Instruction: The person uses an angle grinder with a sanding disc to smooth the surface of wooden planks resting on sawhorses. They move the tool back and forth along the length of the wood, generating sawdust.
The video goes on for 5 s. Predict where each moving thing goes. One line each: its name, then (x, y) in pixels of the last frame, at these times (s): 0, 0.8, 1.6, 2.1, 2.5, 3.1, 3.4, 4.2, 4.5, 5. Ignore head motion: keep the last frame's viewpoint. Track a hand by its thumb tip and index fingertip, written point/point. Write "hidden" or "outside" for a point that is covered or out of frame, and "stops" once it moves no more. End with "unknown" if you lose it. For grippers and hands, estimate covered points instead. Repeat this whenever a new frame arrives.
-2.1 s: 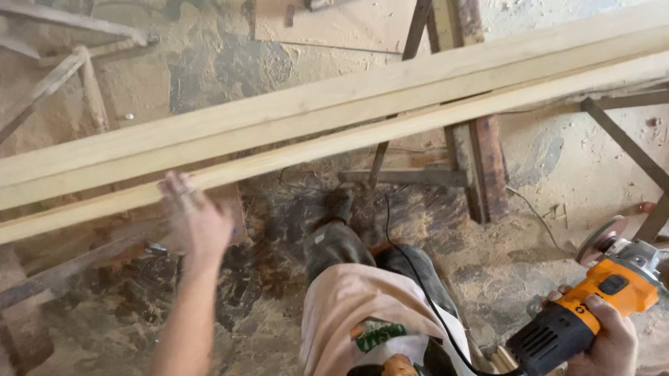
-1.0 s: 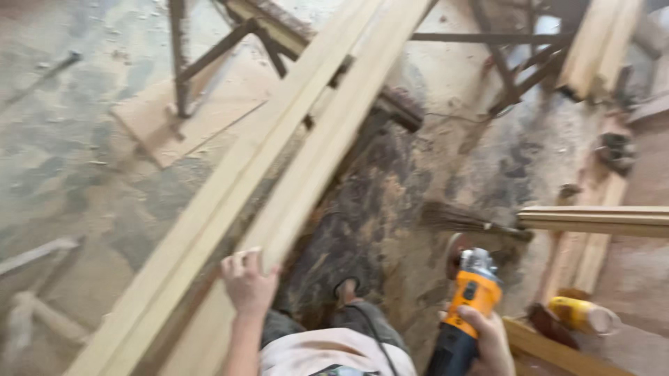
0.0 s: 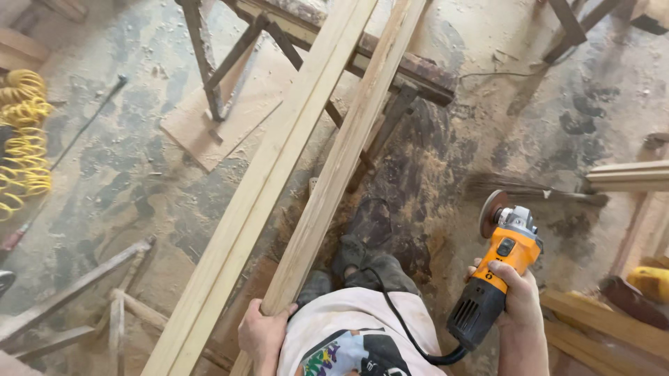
orange and black angle grinder: (498, 269) (405, 302) (86, 343) outside outside outside outside outside outside outside
long wooden plank with mitred end: (334, 178) (273, 207) (143, 327) stops
left hand: (295, 305)/(266, 305) (222, 289)/(201, 276) outside outside outside outside outside outside outside outside
right hand: (496, 265)/(492, 251) (396, 308)/(398, 287) (58, 348)/(49, 309) outside outside outside outside outside outside outside

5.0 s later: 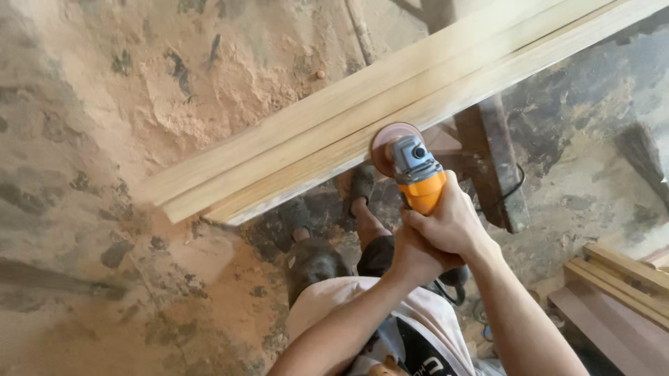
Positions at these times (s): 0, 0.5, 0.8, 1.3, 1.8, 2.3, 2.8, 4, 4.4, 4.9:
orange and black angle grinder: (422, 191) (425, 183) (362, 214) (297, 234) (328, 233) (440, 170) (524, 157) (520, 175) (588, 133) (502, 179)
long wooden plank with mitred end: (450, 103) (450, 103) (450, 103) (450, 103) (450, 103) (450, 103) (450, 103) (411, 153) (411, 149) (375, 159)
left hand: (465, 254)/(446, 216) (454, 254)/(437, 210) (400, 275)/(377, 231) (346, 290)/(326, 247) (392, 286)/(372, 251) (478, 239)/(453, 199) (517, 228)/(483, 169) (354, 205)/(348, 195) (358, 204)/(350, 195) (360, 207)/(352, 193)
right hand: (405, 212)/(433, 181) (404, 200)/(436, 169) (343, 234)/(373, 203) (278, 257)/(306, 224) (312, 257)/(333, 212) (421, 196)/(452, 162) (499, 171)/(524, 151) (508, 197)/(548, 157) (563, 148)/(616, 122) (493, 200)/(529, 156)

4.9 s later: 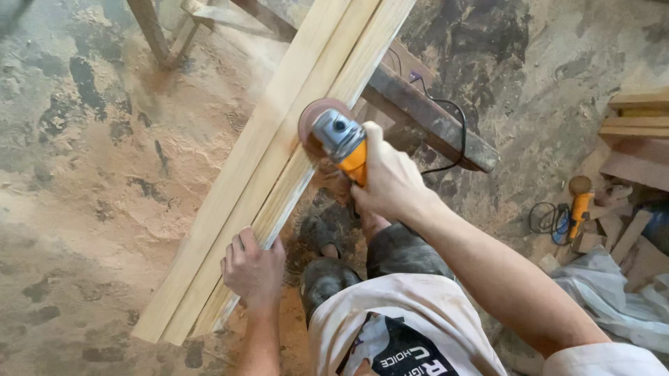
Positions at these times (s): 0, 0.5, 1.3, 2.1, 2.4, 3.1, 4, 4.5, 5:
orange and black angle grinder: (355, 160) (432, 66) outside (391, 75) outside outside outside outside outside
long wooden plank with mitred end: (303, 167) (326, 124) (335, 86) (319, 112) (338, 83) (347, 54) (345, 55) (364, 50) (414, 36)
left hand: (273, 232)/(251, 229) (311, 183)/(284, 176) (288, 164)/(265, 159) (303, 148)/(283, 145) (302, 149)/(281, 141) (317, 104)/(292, 108) (313, 106)/(290, 108) (314, 111)/(287, 120) (343, 124)/(319, 118)
right hand: (359, 183)/(369, 126) (431, 94)/(454, 34) outside (398, 99)/(400, 42) (461, 25)/outside outside (424, 12)/outside outside outside

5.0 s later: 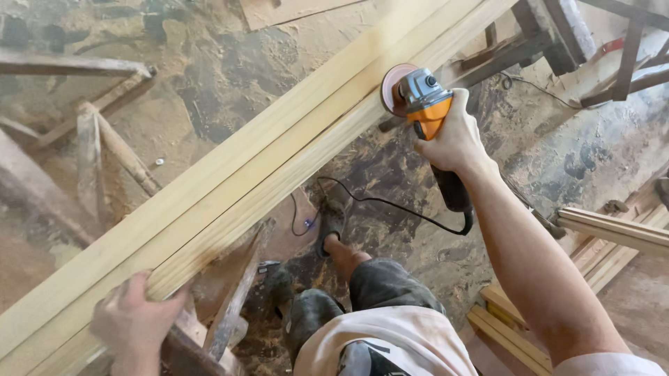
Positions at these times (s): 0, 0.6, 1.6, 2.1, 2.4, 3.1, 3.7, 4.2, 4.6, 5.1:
orange and black angle grinder: (432, 117) (478, 72) (407, 173) (485, 108) (490, 112) (416, 168) (459, 172) (533, 111) (544, 106) (438, 174)
long wooden plank with mitred end: (298, 169) (319, 159) (309, 179) (335, 169) (341, 160) (319, 174) (346, 175) (391, 153) (399, 150) (364, 174)
left hand: (183, 280)/(149, 276) (209, 268)/(177, 264) (248, 269)/(214, 270) (277, 260)/(243, 249) (273, 244)/(250, 232) (281, 237)/(255, 225) (288, 247)/(273, 230) (340, 211)/(325, 201) (348, 202)/(333, 197) (345, 201)/(335, 190)
right hand: (419, 141)/(451, 99) (460, 93)/(502, 56) (416, 204)/(427, 153) (472, 126)/(515, 94) (475, 131)/(516, 99) (412, 191)/(438, 145) (454, 198)/(477, 156) (523, 134)/(556, 98) (534, 133)/(572, 92) (433, 194)/(449, 145)

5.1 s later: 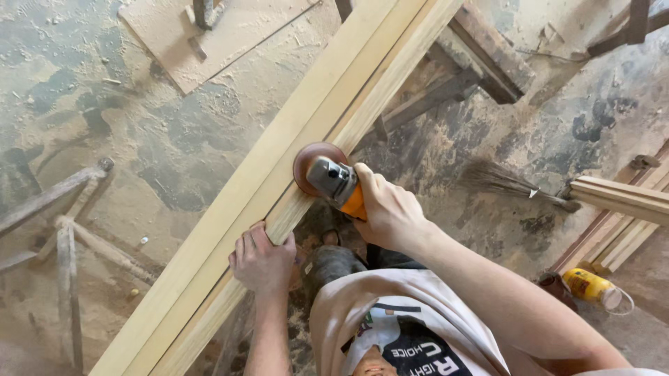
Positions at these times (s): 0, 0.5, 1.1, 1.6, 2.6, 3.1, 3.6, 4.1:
orange and black angle grinder: (351, 198) (453, 115) (566, 39) (570, 23) (542, 68) (629, 74) (438, 135) (434, 109)
long wooden plank with mitred end: (295, 202) (350, 155) (384, 120) (365, 136) (364, 136) (389, 141) (330, 170) (355, 139)
left hand: (280, 232)/(260, 227) (301, 221)/(280, 217) (295, 208)/(277, 201) (276, 227)/(258, 228) (284, 231)/(262, 226) (308, 219)/(290, 214) (311, 215)/(286, 196) (299, 210)/(280, 202)
right hand: (351, 220)/(356, 165) (448, 139)/(470, 83) (554, 61)/(591, 8) (552, 49)/outside (523, 95)/(571, 41) (601, 95)/(668, 57) (433, 156)/(458, 98) (440, 135)/(446, 81)

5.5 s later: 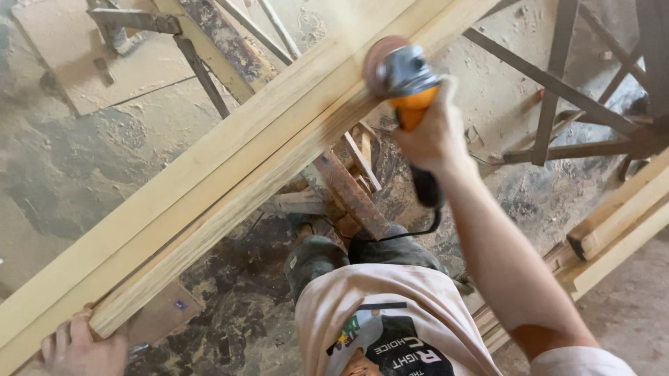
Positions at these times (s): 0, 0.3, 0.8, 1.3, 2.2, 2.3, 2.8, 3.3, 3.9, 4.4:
orange and black angle grinder: (414, 107) (344, 173) (449, 166) (507, 139) (585, 43) (573, 52) (444, 192) (402, 229) (537, 150) (556, 118)
long wooden plank with mitred end: (267, 180) (266, 179) (292, 190) (337, 178) (363, 147) (357, 152) (318, 203) (320, 206) (366, 184) (379, 166)
left hand: (124, 315)/(90, 321) (127, 311)/(90, 316) (167, 303)/(133, 297) (293, 228)/(272, 214) (269, 235)/(253, 232) (267, 237)/(251, 235) (264, 255)/(247, 255) (279, 247)/(264, 243) (284, 261)/(268, 257) (285, 261)/(277, 255)
right hand: (409, 133)/(439, 87) (337, 191)/(364, 143) (440, 187)/(474, 148) (489, 161)/(533, 125) (560, 56)/(639, 8) (550, 73)/(619, 28) (438, 210)/(473, 171) (404, 248)/(425, 204) (519, 161)/(562, 143) (540, 135)/(582, 109)

